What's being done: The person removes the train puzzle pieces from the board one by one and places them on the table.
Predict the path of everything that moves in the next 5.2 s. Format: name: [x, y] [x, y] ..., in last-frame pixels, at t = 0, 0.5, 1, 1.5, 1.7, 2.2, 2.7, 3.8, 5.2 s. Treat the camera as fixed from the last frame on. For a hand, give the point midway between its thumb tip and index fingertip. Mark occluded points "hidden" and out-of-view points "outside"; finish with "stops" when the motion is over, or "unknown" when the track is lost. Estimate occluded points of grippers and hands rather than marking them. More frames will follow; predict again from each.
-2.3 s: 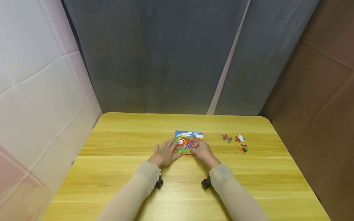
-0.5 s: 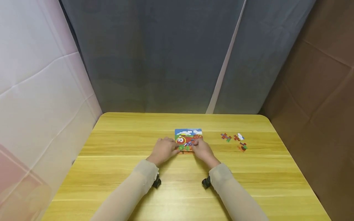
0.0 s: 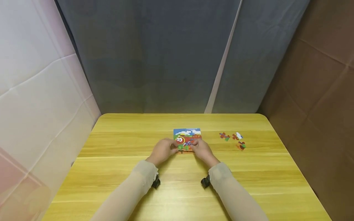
green, purple and orange edge puzzle piece: [187, 147] [187, 148] [187, 146] [187, 146] [187, 146] [187, 146] [187, 146] [186, 145] [196, 144]
right hand: [184, 145] [183, 146] [183, 144] [183, 144] [182, 144] [182, 145] [180, 145] [180, 146] [192, 141]

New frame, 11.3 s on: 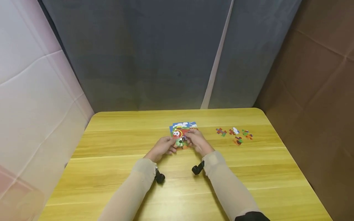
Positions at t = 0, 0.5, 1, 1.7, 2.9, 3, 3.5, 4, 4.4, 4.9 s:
corner puzzle piece with green tree: [179, 142] [180, 142] [178, 142] [168, 144] [126, 135] [123, 135] [120, 136] stops
left hand: [169, 141] [171, 141] [170, 142] [159, 143] [118, 135] [115, 135] [112, 137] [110, 136] [122, 133] [142, 133]

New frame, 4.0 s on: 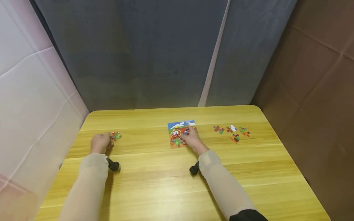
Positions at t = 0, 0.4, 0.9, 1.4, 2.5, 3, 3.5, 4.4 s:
left hand: [106, 136] [118, 132] [139, 132] [161, 134] [161, 132] [163, 133] [165, 132] [166, 133]

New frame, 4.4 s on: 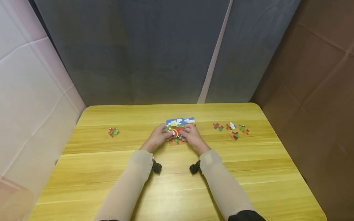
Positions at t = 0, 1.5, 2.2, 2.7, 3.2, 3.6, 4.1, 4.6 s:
joined puzzle section with train face and sky: [176, 129] [177, 133] [178, 136] [178, 136] [177, 138] stops

